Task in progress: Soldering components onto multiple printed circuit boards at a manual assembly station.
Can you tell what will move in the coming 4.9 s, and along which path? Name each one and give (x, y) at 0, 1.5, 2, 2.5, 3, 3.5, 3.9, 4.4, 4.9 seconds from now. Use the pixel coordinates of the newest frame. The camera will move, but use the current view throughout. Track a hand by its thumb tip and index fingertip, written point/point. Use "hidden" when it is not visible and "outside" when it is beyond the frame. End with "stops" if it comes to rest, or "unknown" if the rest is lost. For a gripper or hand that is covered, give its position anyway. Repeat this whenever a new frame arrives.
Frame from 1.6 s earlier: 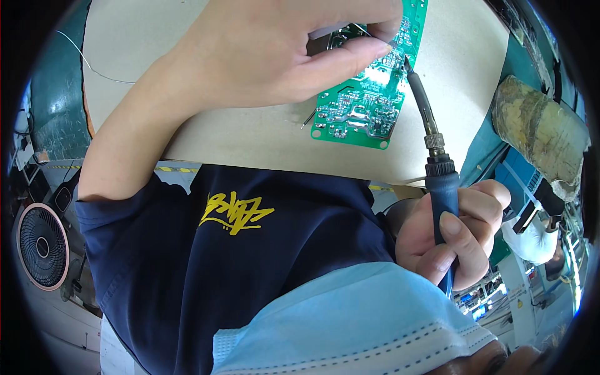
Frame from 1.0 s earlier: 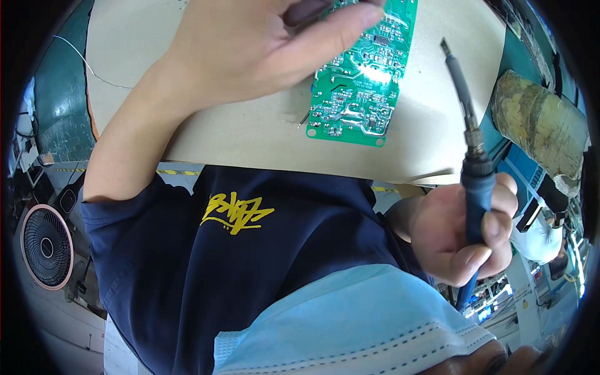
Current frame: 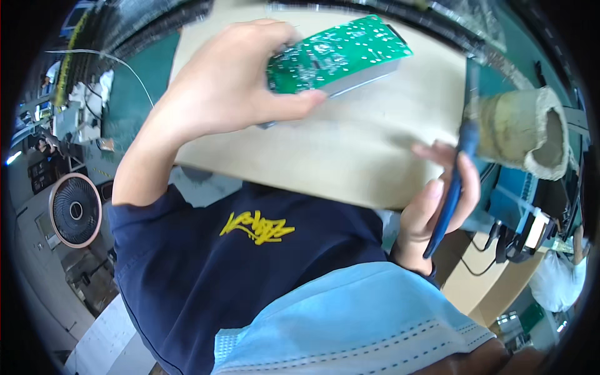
blue soldering iron: (467, 141) (447, 114) (449, 116) (464, 123) (454, 111) (459, 116) (465, 122) (462, 121) (458, 124)
solder wire: (127, 66) (159, 88) (161, 74) (153, 86) (166, 84) (176, 83) (192, 95) (191, 102) (161, 99)
black tape-wrapped sheet: hidden (194, 3) outside (174, 39) (140, 132) hidden hidden hidden hidden
left hand: (304, 83)/(302, 38) (131, 22)/(123, 38) (142, 20)/(143, 34) (88, 20)/(88, 12) (44, 237)/(45, 217) unknown
right hand: (430, 182)/(465, 149) (437, 165)/(444, 130) (439, 159)/(448, 126) (453, 161)/(462, 129) (449, 142)/(451, 111) (444, 147)/(454, 121) (452, 146)/(460, 125) (448, 145)/(456, 124) (445, 150)/(450, 129)

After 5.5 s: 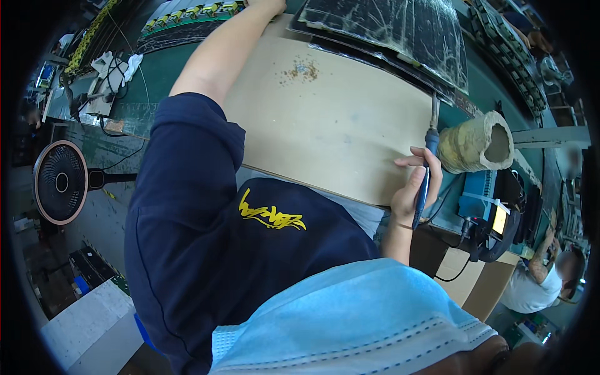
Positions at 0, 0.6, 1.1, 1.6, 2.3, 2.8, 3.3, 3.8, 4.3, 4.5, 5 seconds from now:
blue soldering iron: (431, 145) (411, 142) (406, 130) (409, 136) (399, 115) (355, 90) (346, 88) (346, 88) (345, 87) (347, 87) (363, 94)
solder wire: (145, 84) (188, 93) (196, 89) (203, 73) (213, 51) (209, 56) (212, 56) (212, 57) (213, 56) (212, 57) (208, 55)
green circuit board: hidden (299, 85) (356, 136) (361, 139) (363, 134) (331, 106) (328, 102) (328, 105) (330, 106) (331, 107) (344, 116)
left hand: (284, 3)/outside (283, 67)/(290, 62) (345, 130)/(340, 106) (230, 29)/(228, 21) (325, 59)/(323, 59) (308, 58)/(306, 56) stops
right hand: (420, 167)/(426, 149) (404, 171)/(406, 149) (378, 153)/(396, 130) (405, 163)/(411, 143) (430, 127)/(414, 113) (375, 95)/(367, 85) (358, 94)/(357, 86) (360, 97)/(353, 86) (355, 90)/(356, 90) (361, 97)/(352, 87) (383, 104)/(377, 94)

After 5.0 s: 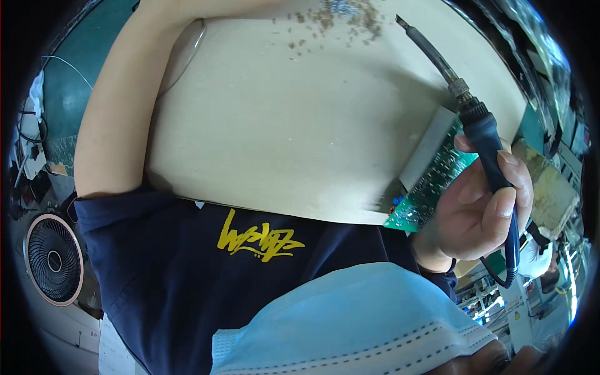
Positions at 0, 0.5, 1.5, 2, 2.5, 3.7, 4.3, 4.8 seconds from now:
blue soldering iron: (479, 127) (487, 221) (442, 220) (441, 218) (441, 219) (440, 226) (435, 229) (472, 188)
solder wire: (73, 68) (104, 132) (160, 152) (165, 147) (166, 142) (170, 146) (164, 143) (135, 186)
green circuit board: (436, 173) (432, 157) (399, 161) (399, 161) (399, 161) (399, 161) (399, 161) (408, 175)
left hand: outside (372, 235)/(373, 231) (401, 130)/(409, 129) (395, 129)/(404, 129) (394, 128)/(404, 130) (399, 129)/(407, 130) (399, 132)/(406, 132) (380, 92)/(399, 105)
right hand: (511, 212)/(504, 148) (487, 270)/(494, 240) (446, 274)/(449, 244) (445, 273)/(448, 244) (447, 268)/(449, 243) (439, 283)/(443, 257) (434, 285)/(435, 256) (423, 239)/(455, 201)

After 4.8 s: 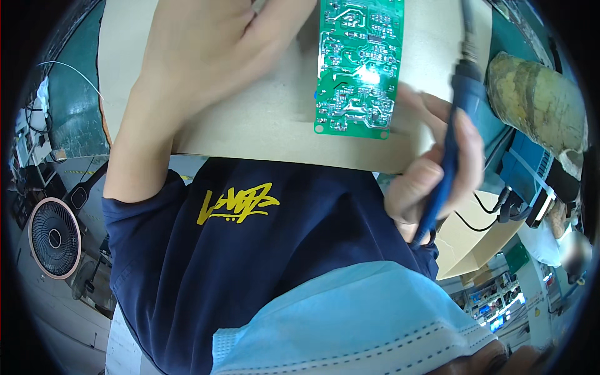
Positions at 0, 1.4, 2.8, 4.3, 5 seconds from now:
blue soldering iron: (467, 89) (513, 109) (545, 197) outside outside
solder wire: (80, 75) hidden (79, 65) (56, 95) (68, 81)
green circuit board: hidden hidden hidden (317, 69) (287, 57)
right hand: (421, 173)/(452, 114) (489, 184)/(510, 133) (509, 211)/(535, 199) (383, 67)/outside outside

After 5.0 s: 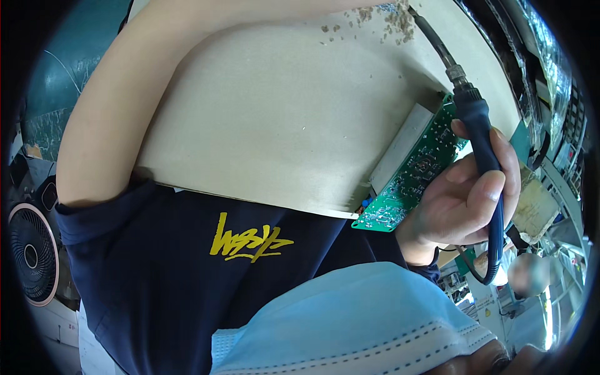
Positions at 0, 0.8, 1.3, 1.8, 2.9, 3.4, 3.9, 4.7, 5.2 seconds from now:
blue soldering iron: (472, 112) (459, 105) (458, 103) (491, 202) (429, 233) (421, 238) stops
solder wire: (64, 67) (67, 69) (65, 69) (55, 75) (202, 146) (215, 157) (213, 156) (215, 154) (220, 159)
green circuit board: (417, 169) (411, 167) (410, 168) (415, 164) (399, 180) stops
left hand: outside outside outside outside (418, 147)/(418, 144) (410, 164)/(414, 169) (410, 166)/(415, 173) (408, 168)/(411, 173) (409, 173)/(412, 178)
right hand: (503, 183)/(492, 120) (488, 176)/(480, 116) (484, 171)/(480, 116) (485, 269)/(507, 221) (425, 283)/(433, 256) (418, 288)/(427, 262) stops

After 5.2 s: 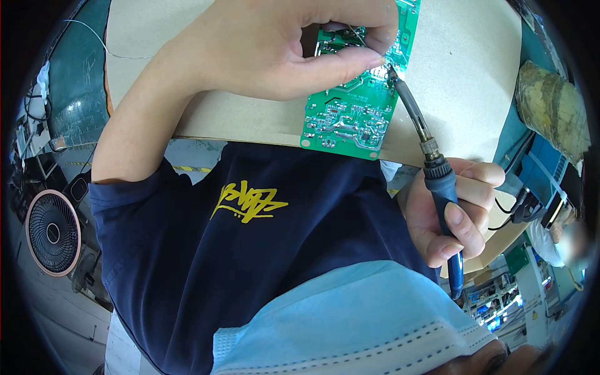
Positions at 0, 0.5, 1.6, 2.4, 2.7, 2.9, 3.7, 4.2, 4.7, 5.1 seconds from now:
blue soldering iron: (439, 178) (448, 179) (428, 189) (475, 97) (553, 151) (544, 143) (541, 121) (523, 86) (513, 81) (481, 20)
solder wire: (106, 50) (107, 49) hidden (52, 102) hidden hidden hidden hidden (91, 57) hidden
green circuit board: (361, 80) (361, 80) (361, 80) (350, 45) (363, 30) hidden hidden hidden hidden hidden
left hand: (368, 57)/(367, 55) (367, 55)/(368, 49) (362, 52)/(358, 43) (344, 58)/(287, 8) (330, 63)/outside unknown
right hand: (448, 264)/(452, 214) (451, 261)/(459, 218) (419, 275)/(428, 235) (413, 174)/(461, 113) (518, 205)/(551, 159) (510, 195)/(539, 153) (520, 189)/(539, 140) (519, 154)/(527, 102) (509, 131)/(514, 83) (368, 76)/(448, 15)

